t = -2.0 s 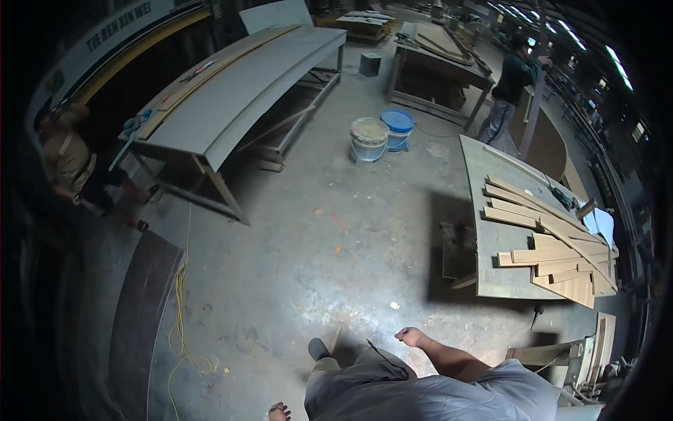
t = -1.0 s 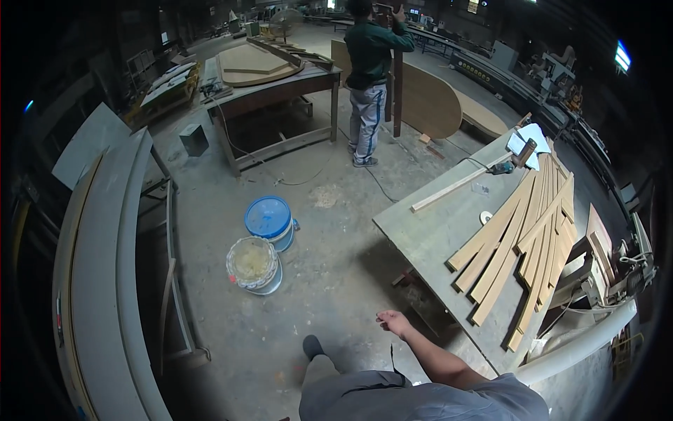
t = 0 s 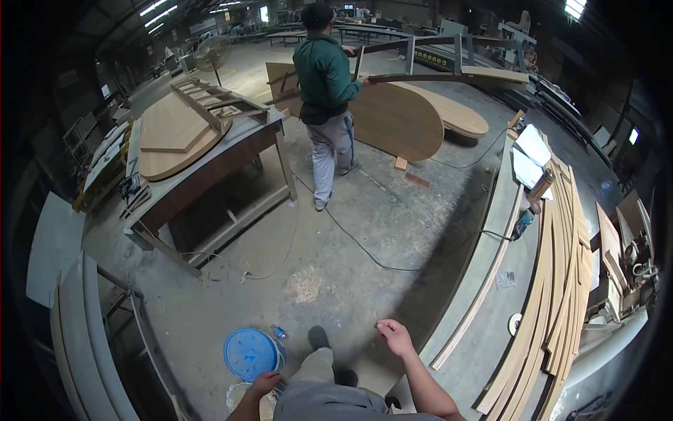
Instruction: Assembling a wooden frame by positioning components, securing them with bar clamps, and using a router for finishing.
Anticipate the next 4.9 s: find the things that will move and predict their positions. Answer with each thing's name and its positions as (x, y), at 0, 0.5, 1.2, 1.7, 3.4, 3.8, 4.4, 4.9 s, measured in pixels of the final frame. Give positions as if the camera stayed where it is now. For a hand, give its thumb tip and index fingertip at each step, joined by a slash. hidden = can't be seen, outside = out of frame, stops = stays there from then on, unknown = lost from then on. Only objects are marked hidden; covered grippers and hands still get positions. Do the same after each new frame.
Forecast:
ladder-like wooden frame with metal crossbars: (381, 61) (381, 61) (381, 61) (381, 61) (340, 46) (339, 50) (330, 39) (339, 37)
left hand: (281, 376)/(282, 376) (267, 300)/(269, 303) (281, 225)/(280, 230) (295, 196)/(295, 199) (305, 135)/(304, 140) (295, 132)/(295, 136) (291, 115)/(292, 118) (309, 98)/(308, 102)
right hand: (380, 326)/(377, 325) (386, 325)/(388, 329) (382, 232)/(384, 239) (384, 192)/(384, 201) (366, 83)/(370, 83) (359, 82)/(366, 77) (348, 81)/(354, 79) (358, 84)/(365, 82)

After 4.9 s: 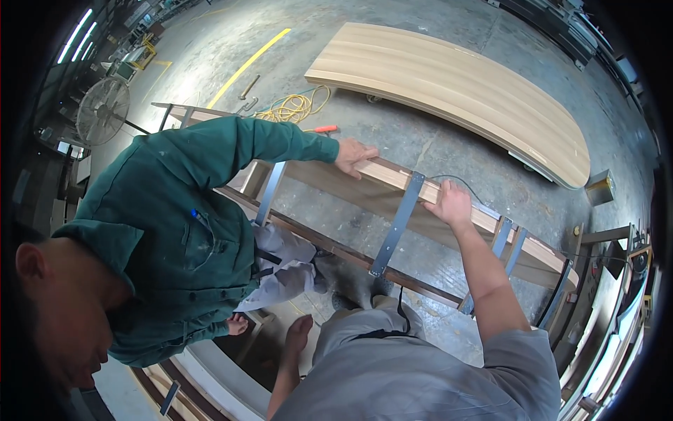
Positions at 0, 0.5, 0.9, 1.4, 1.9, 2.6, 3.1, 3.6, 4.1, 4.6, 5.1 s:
ladder-like wooden frame with metal crossbars: (347, 210) (343, 202) (331, 196) (323, 195) (298, 187) (298, 188) (298, 184) (310, 190) (328, 202) stops
left hand: (311, 319)/(311, 314) (332, 250)/(334, 252) (347, 230)/(341, 229) (275, 181)/(272, 197) (280, 185)/(274, 201) (272, 160)/(273, 138) (272, 180)/(279, 202) (271, 176)/(271, 202) (271, 175)/(270, 199) stops
right hand: (427, 206)/(445, 190) (431, 206)/(448, 189) (430, 209)/(445, 192) (426, 206)/(442, 191) (432, 210)/(447, 196) (434, 211)/(448, 195) (433, 212)/(448, 196) (431, 213)/(446, 195) (408, 234)/(411, 239) (397, 233)/(389, 246) (399, 234)/(391, 245)

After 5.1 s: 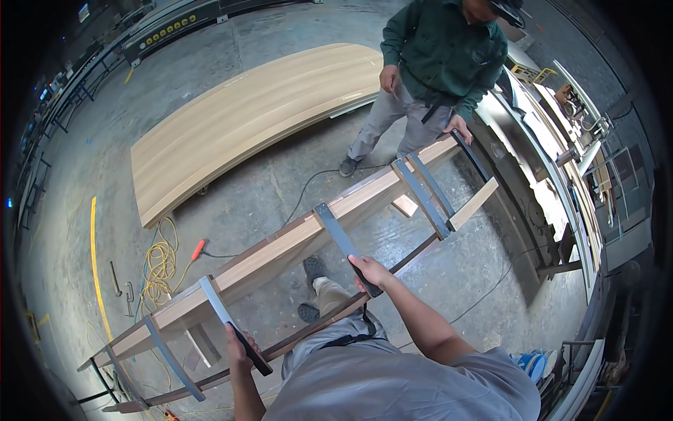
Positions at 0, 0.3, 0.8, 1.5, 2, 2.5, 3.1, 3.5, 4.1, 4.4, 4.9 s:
ladder-like wooden frame with metal crossbars: (282, 292) (281, 292) (283, 293) (287, 287) (241, 314) (235, 322) (266, 302) (298, 285) stops
left hand: (224, 324)/(246, 339) (224, 324)/(246, 338) (223, 323)/(246, 337) (227, 318)/(249, 333) (244, 307)/(267, 322) (243, 307)/(266, 321) (239, 313)/(262, 328) (232, 312)/(254, 328) (230, 316)/(251, 333) stops
right hand: (350, 256)/(353, 268) (350, 255)/(353, 267) (350, 255)/(352, 267) (355, 250)/(358, 263) (375, 238)/(379, 255) (371, 231)/(376, 248) (366, 241)/(371, 257) (363, 244)/(362, 257) (358, 247)/(362, 263) stops

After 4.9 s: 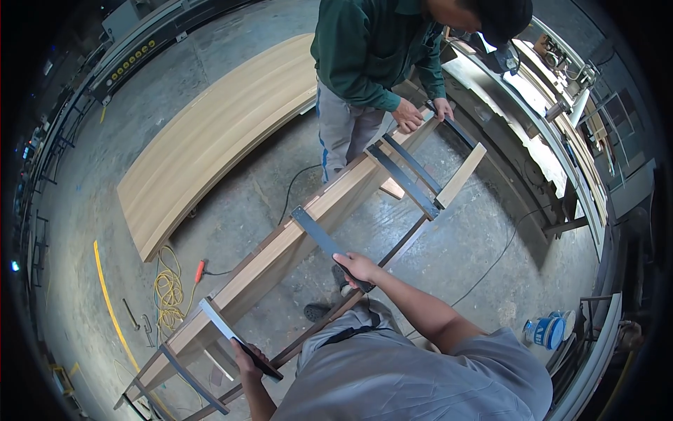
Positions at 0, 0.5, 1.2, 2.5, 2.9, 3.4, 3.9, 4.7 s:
ladder-like wooden frame with metal crossbars: (279, 300) (275, 306) (273, 304) (298, 277) (296, 275) (288, 282) (287, 294) (285, 295)
left hand: (229, 340)/(252, 351) (231, 339)/(252, 344) (268, 274)/(244, 264) (259, 270)/(234, 258) (256, 269)/(230, 261) (259, 275)/(233, 265) (264, 274)/(240, 265) (264, 274)/(240, 265)

